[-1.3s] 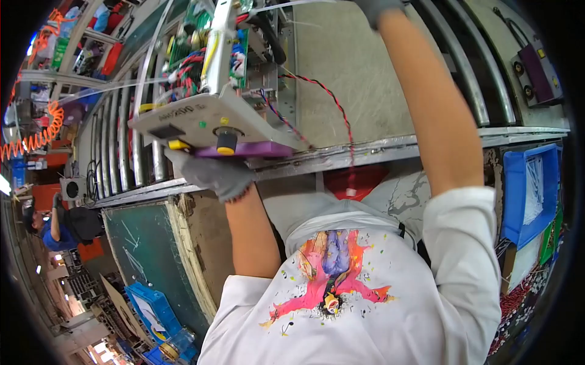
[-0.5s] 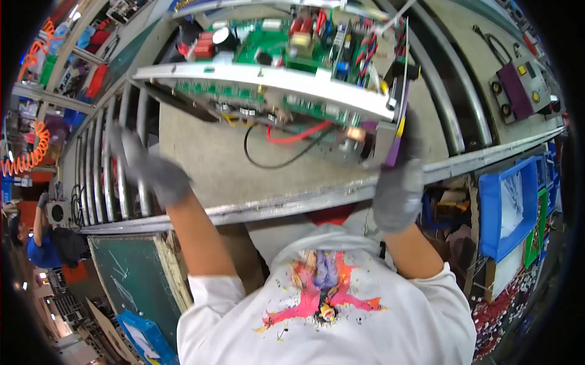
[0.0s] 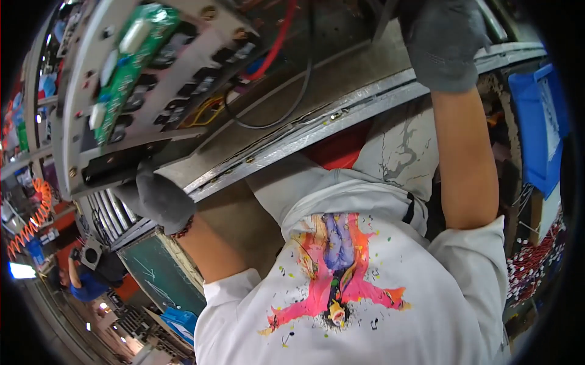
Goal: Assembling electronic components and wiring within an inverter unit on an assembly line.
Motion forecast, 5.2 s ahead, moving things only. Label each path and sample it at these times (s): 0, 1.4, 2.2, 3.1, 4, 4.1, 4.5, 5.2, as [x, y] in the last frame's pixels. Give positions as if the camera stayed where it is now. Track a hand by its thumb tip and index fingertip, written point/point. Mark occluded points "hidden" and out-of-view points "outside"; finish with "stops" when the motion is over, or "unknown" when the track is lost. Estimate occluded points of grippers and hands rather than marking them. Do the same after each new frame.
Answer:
open inverter unit with green circuit boards: [206, 64] [227, 44] [190, 14] [190, 14] [200, 8] [192, 8] outside outside
red and blue wire harness with white connector: hidden [319, 31] [296, 26] [317, 2] outside outside outside outside
left hand: [143, 163]/[112, 154] [162, 154]/[134, 140] [308, 17]/[281, 16] outside outside outside outside outside
right hand: outside [340, 46]/[323, 19] [316, 33]/outside [319, 9]/outside outside outside outside outside

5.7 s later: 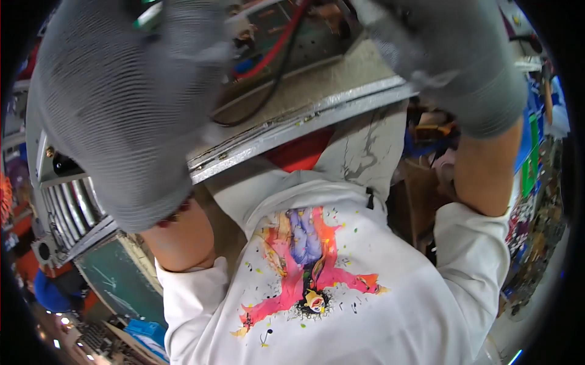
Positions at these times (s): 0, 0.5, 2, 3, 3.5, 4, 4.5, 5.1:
open inverter unit with green circuit boards: [251, 32] [232, 22] [246, 10] [249, 7] [216, 20] [216, 20] [216, 20] [223, 22]
twisted red and black wire with white plug: hidden hidden hidden [291, 84] [317, 112] [298, 131] [298, 118] outside
left hand: outside outside outside outside [329, 147]/[301, 32] [253, 119]/[252, 100] [122, 160]/[80, 90] outside
right hand: [369, 4]/outside [276, 61]/[275, 42] [268, 40]/[256, 22] [314, 112]/[310, 108] [331, 109]/[322, 76] [291, 146]/[291, 115] [265, 110]/[258, 88] outside

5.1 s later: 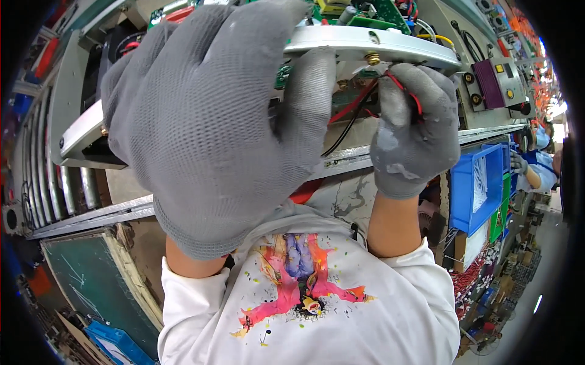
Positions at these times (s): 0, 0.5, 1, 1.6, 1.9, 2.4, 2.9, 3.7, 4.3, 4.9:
open inverter unit with green circuit boards: [292, 64] [312, 89] [310, 84] [283, 83] [293, 84] [310, 85] [302, 71] [320, 52] [293, 51] [309, 65]
twisted red and black wire with white plug: [407, 93] [406, 79] [411, 107] [425, 91] [427, 93] [426, 85] [410, 72] [356, 102] stops
left hand: [329, 54]/[318, 18] outside [335, 6]/outside [395, 61]/[383, 41] unknown
right hand: [381, 77]/[396, 71] [395, 83]/[414, 65] [382, 77]/[394, 71] [403, 68]/[400, 65] [407, 70]/[402, 68] [394, 61]/[402, 70] [384, 63]/[394, 57] [372, 98]/[398, 65] [361, 87]/[385, 58] [375, 137]/[403, 117]

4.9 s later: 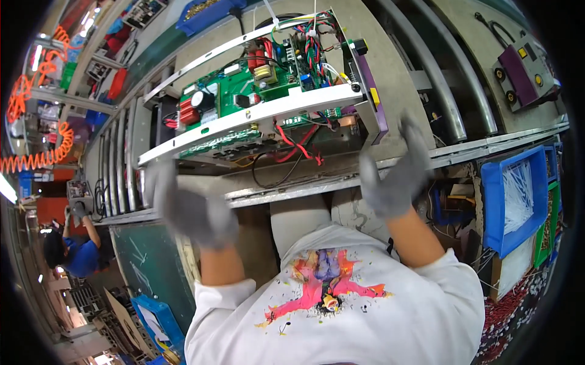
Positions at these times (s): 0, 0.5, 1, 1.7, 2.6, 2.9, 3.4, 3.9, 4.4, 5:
twisted red and black wire with white plug: [302, 149] [304, 146] [311, 163] [311, 163] [298, 160] [292, 162] [303, 150] [300, 153] [301, 153] [308, 151]
white zip tie: hidden hidden hidden [544, 208] [289, 173] [338, 164] [329, 166] [326, 170] [325, 171] [317, 169]
left hand: [231, 167]/[192, 144] [305, 167]/[295, 152] [277, 177]/[176, 98] [332, 200]/[293, 150] [312, 172]/[283, 150] [297, 173]/[288, 159] [317, 190]/[323, 175] [314, 187]/[302, 156] [316, 185]/[299, 146] [313, 178]/[304, 162]
right hand: [369, 151]/[385, 129] [315, 182]/[305, 153] [519, 198]/[524, 182] [536, 192]/[550, 188] [316, 150]/[307, 149] [313, 159]/[309, 148] [340, 175]/[339, 160] [339, 168]/[333, 152] [336, 175]/[327, 153] [326, 180]/[327, 168]

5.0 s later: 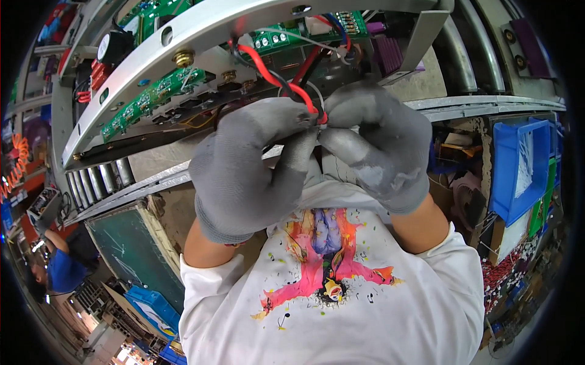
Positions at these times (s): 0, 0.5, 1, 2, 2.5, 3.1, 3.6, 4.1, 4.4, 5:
twisted red and black wire with white plug: [302, 96] [315, 74] [315, 74] [315, 74] [315, 74] [280, 66] [238, 75] [245, 54] [228, 50] [252, 103]
white zip tie: [315, 123] [300, 105] [318, 110] [321, 160] stops
white zip tie: hidden hidden hidden hidden hidden [443, 188] [256, 96] [288, 82] [250, 75] [271, 76]
left hand: [308, 136]/[294, 114] [307, 116]/[317, 128] [293, 94]/[297, 104] [305, 114]/[86, 47] [239, 83]/outside [238, 64]/[207, 5] [236, 107]/[217, 14] [225, 50]/outside [204, 71]/outside [201, 64]/[191, 30]
right hand: [328, 138]/[329, 121] [331, 136]/[329, 130] [315, 130]/[319, 109] [535, 157]/[538, 148] [521, 160]/[523, 158] [479, 184]/[485, 137] [270, 105]/[269, 82] [254, 89]/[267, 61] [248, 75]/[254, 50] [300, 148]/[302, 94]

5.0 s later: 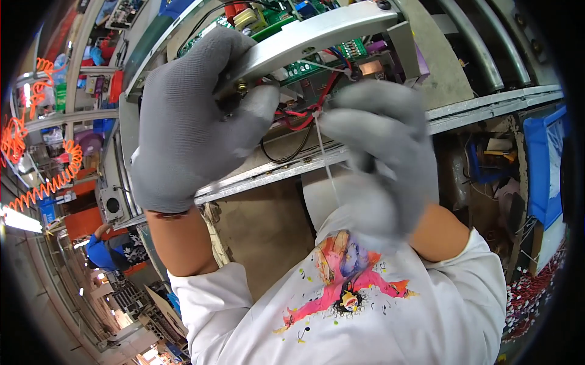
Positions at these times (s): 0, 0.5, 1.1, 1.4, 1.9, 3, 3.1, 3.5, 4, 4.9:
white zip tie: [309, 94] [322, 94] [335, 115] [325, 80] [330, 66] [285, 74] [284, 76] [240, 100] [263, 143] [283, 141]
left hand: [256, 87]/[245, 61] [253, 109]/[239, 21] [260, 189]/[189, 115] [234, 101]/[282, 10] [220, 101]/[265, 29] [239, 88]/[257, 36] [237, 89]/[257, 36] [250, 102]/[258, 51] [211, 146]/[204, 47] [298, 182]/[289, 165]
right hand: [332, 146]/[328, 105] [361, 120]/[359, 99] [382, 150]/[379, 142] [365, 95]/[360, 90] [355, 80]/[351, 74] [322, 83]/[311, 75] [321, 86]/[309, 77] [300, 120]/[271, 97] [274, 129]/[263, 107] [336, 115]/[317, 89]

